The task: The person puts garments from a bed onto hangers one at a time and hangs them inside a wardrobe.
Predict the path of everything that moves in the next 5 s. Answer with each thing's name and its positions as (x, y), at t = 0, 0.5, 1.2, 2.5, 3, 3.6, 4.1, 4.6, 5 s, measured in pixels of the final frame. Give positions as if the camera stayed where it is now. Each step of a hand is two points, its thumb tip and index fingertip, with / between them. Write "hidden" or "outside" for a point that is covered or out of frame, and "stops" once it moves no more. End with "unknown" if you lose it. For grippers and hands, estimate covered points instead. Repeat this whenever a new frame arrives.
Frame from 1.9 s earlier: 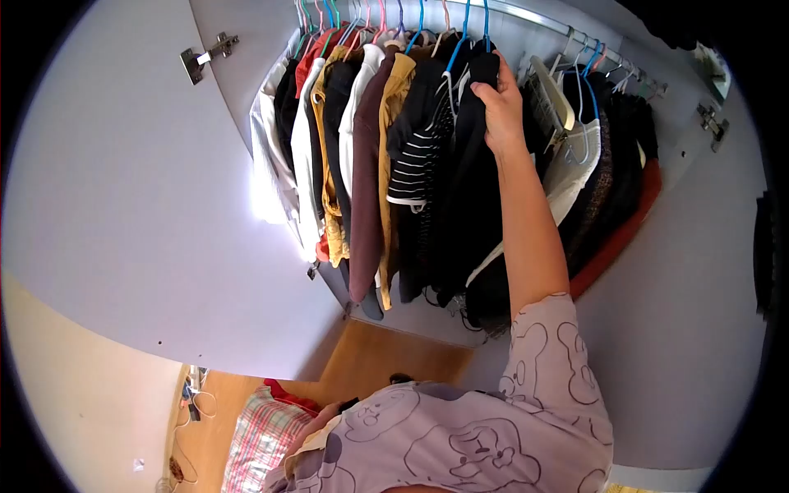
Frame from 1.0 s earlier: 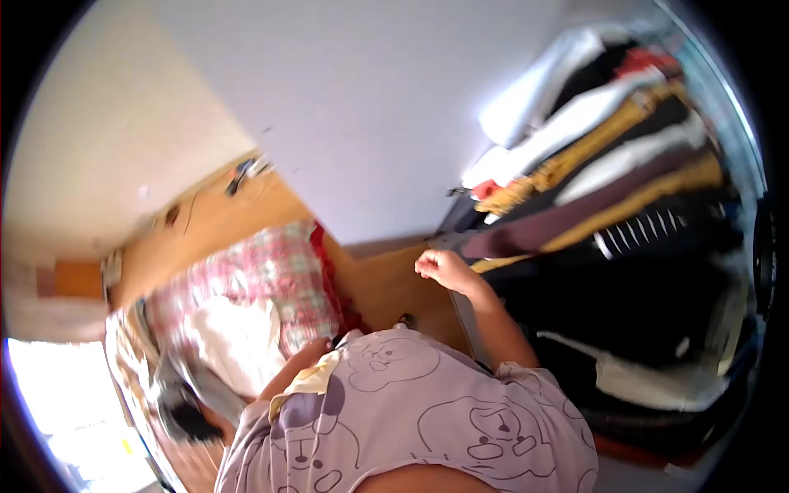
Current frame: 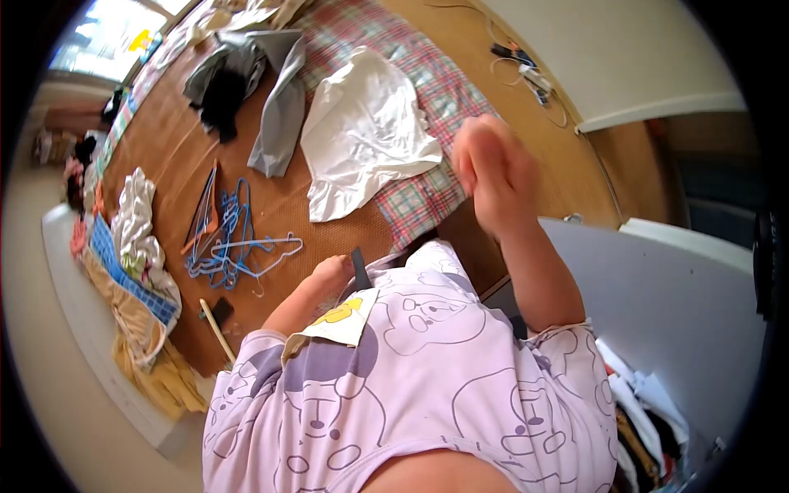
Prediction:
white shirt: (364, 136) (364, 136) (353, 131) (292, 217) (276, 222) (261, 220) (251, 228) (258, 157) (313, 165)
pale blue hanger with metal hook: (256, 253) (256, 253) (256, 253) (256, 253) (258, 253) (229, 278) (286, 160) (242, 133) (280, 160)
left hand: (353, 269)/(349, 269) (335, 218)/(371, 210) (347, 258)/(354, 260) (295, 257)/(291, 256) (277, 261)/(283, 263) (259, 274)/(264, 273) (275, 232)/(262, 218) (244, 204)/(226, 204) (234, 181)/(242, 169)
right hand: (472, 152)/(467, 180) (366, 245)/(347, 222) (414, 160)/(411, 157) (327, 173)/(323, 168) (333, 237)/(327, 226) (297, 219)/(293, 210) (269, 187)/(273, 192) (283, 37)/(242, 92) (332, 21)/(309, 92)

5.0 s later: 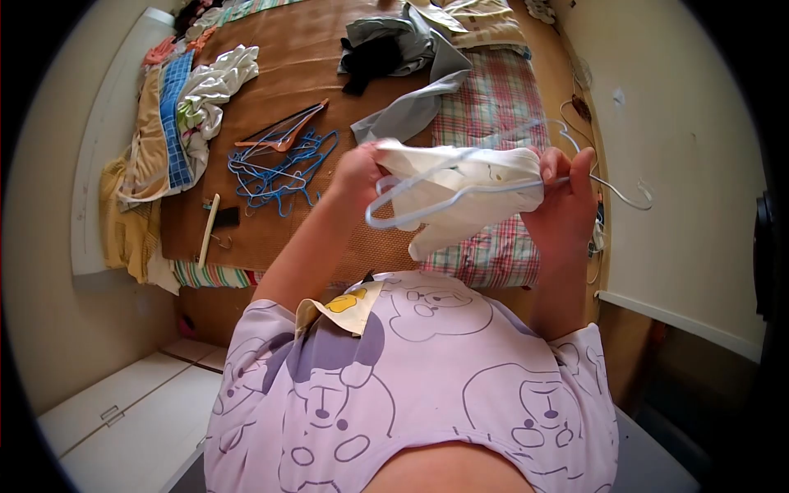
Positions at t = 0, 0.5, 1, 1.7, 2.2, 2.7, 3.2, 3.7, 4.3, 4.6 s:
white shirt: (459, 191) (394, 168) (371, 141) (421, 169) (434, 126) (452, 114) (375, 142) (369, 195) (341, 187) (396, 196)
pale blue hanger with metal hook: (481, 182) (579, 189) (591, 245) (476, 175) (482, 169) (494, 186) (509, 197) (495, 157) (498, 143) (467, 127)
left hand: (388, 144)/(397, 141) (365, 81)/(376, 83) (343, 69)/(353, 78) (397, 85)/(393, 81) (462, 155)/(480, 133) (471, 168)/(485, 140) (482, 190)/(486, 164) (493, 192)/(474, 162) (462, 172)/(465, 138) (411, 146)/(415, 106)
right hand: (588, 149)/(554, 178) (563, 181)/(557, 201) (573, 214)/(569, 198) (512, 202)/(503, 190) (500, 178)/(502, 174) (512, 190)/(513, 186) (501, 200)/(513, 198) (512, 171)/(539, 168) (453, 217)/(470, 188) (460, 225)/(474, 209)

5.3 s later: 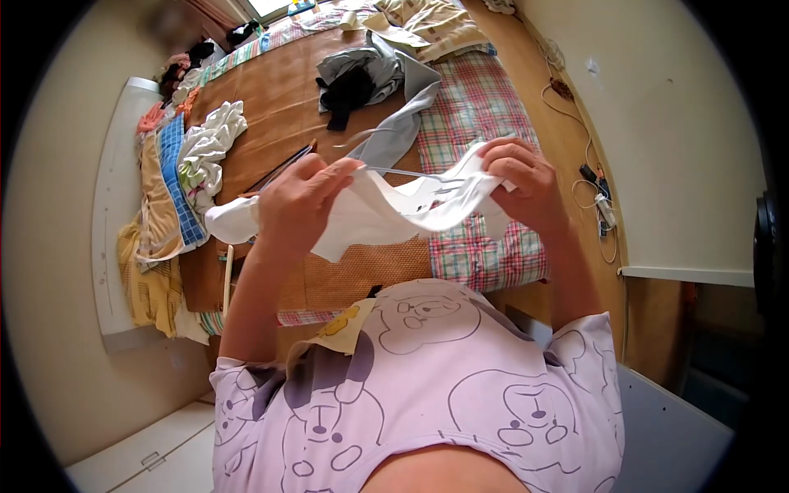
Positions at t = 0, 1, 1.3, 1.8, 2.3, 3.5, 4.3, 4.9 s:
white shirt: (376, 216) (413, 210) (386, 206) (420, 218) (395, 203) (415, 198) (434, 206) (448, 219)
pale blue hanger with metal hook: (401, 174) (468, 146) (450, 150) (416, 158) (381, 141) (451, 107) (445, 132) (477, 205)
left hand: (348, 182)/(358, 163) (309, 210)/(301, 183) (254, 209)/(251, 201) (323, 213)/(313, 192) (282, 196)/(275, 189) (289, 184)/(282, 182) (315, 184)/(317, 176) (335, 195)/(336, 192)
right hand: (478, 185)/(492, 176) (550, 175)/(552, 166) (554, 178)/(567, 173) (533, 170)/(538, 162) (528, 155)/(533, 138) (565, 170)/(569, 166) (555, 185)/(559, 176) (565, 223)/(571, 221)

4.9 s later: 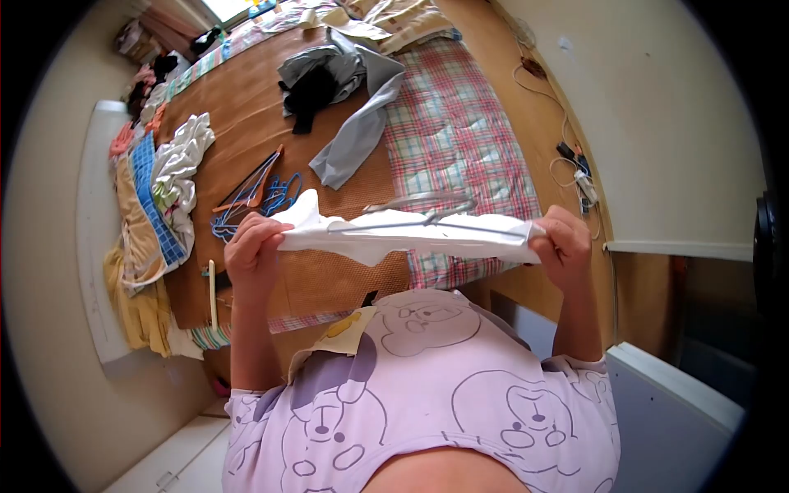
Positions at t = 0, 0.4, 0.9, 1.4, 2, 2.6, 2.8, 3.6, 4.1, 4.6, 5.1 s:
white shirt: (401, 237) (410, 273) (460, 378) (481, 460) outside outside outside outside hidden hidden hidden
pale blue hanger with metal hook: (425, 224) (451, 261) (511, 411) outside outside hidden hidden hidden hidden hidden hidden
left hand: (283, 227)/(284, 224) (313, 219)/(312, 205) (428, 269)/(444, 254) (527, 344)/(538, 340) (485, 482)/(482, 477) (457, 465)/(459, 463) (460, 449)/(460, 445) (477, 428)/(476, 422) (434, 343)/(430, 339) (355, 264)/(355, 263) (336, 195)/(331, 184)
right hand: (526, 233)/(533, 229) (508, 338)/(520, 333) (483, 482)/(490, 471) outside outside unknown

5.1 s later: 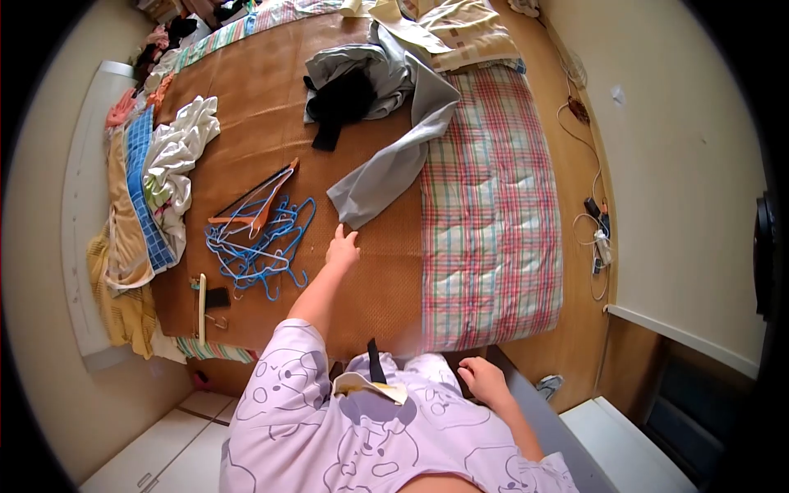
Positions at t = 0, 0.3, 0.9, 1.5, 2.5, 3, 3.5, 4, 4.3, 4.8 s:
grey sweatpants with yellow trim: (401, 154) (413, 144) (423, 161) (420, 221) (417, 219) (440, 216) (458, 267) (478, 271) (425, 344) (413, 295)
black garment: (340, 101) (340, 101) (340, 101) (340, 101) (334, 107) (362, 239) (380, 306) stops
crumpled grey garment: (376, 74) (376, 74) (376, 74) (376, 74) (370, 84) (374, 184) (378, 262) stops
left hand: (357, 249)/(353, 233) (381, 197)/(381, 181) (443, 272)/(446, 276) (381, 274)/(382, 271) (369, 125)/(373, 117) (406, 248)/(410, 243) (420, 319)/(426, 306) (423, 305)/(449, 293) (428, 409)/(444, 388) (353, 322)/(355, 310)
right hand: (461, 372)/(463, 366) (473, 361)/(475, 359) (475, 302)/(470, 301) (456, 278)/(453, 264) (433, 268)/(438, 265) (436, 264)/(440, 262) (526, 272)/(521, 271) (437, 393)/(428, 371) (493, 336)/(460, 328) (451, 323)/(451, 307)

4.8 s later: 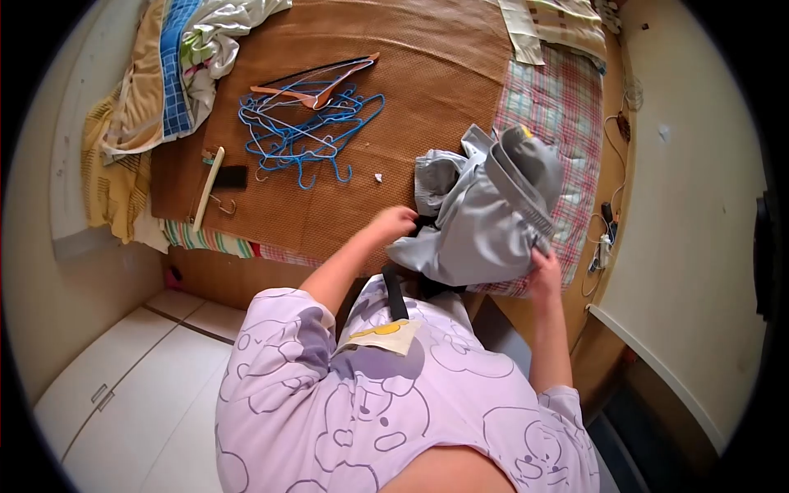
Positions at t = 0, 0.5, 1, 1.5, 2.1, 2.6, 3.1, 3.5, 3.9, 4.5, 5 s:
grey sweatpants with yellow trim: (493, 216) (470, 231) (471, 231) (481, 253) (478, 257) (510, 278) (567, 326) (563, 334) (550, 336) (573, 350) (580, 345)
blue plastic hanger: (330, 133) (331, 137) (317, 172) (347, 213) (441, 231) (439, 200) (609, 261) (633, 253) (599, 289) (678, 316) (688, 303)
blue plastic hanger: (296, 142) (296, 142) (294, 158) (314, 201) (347, 237) (361, 246) stops
white wire hanger: (284, 129) (284, 129) (275, 140) (277, 156) (286, 160) stops
left hand: (411, 228)/(412, 218) (347, 177)/(335, 176) (336, 186)/(339, 191) (345, 237)/(350, 242) (409, 277)/(408, 290) (410, 278)/(408, 302) (560, 354)/(542, 367) (560, 353)/(543, 355) (545, 278)/(548, 245) (548, 279)/(551, 269) (549, 265)/(553, 259)
right hand: (532, 251)/(531, 237) (493, 288)/(490, 281) (496, 282)/(493, 276) (519, 283)/(514, 274) (503, 277)/(526, 252) (559, 292)/(562, 285) (570, 329)/(626, 313) (614, 322)/(616, 318) (625, 364)/(628, 356) (654, 384)/(647, 378) (652, 365)/(642, 359)

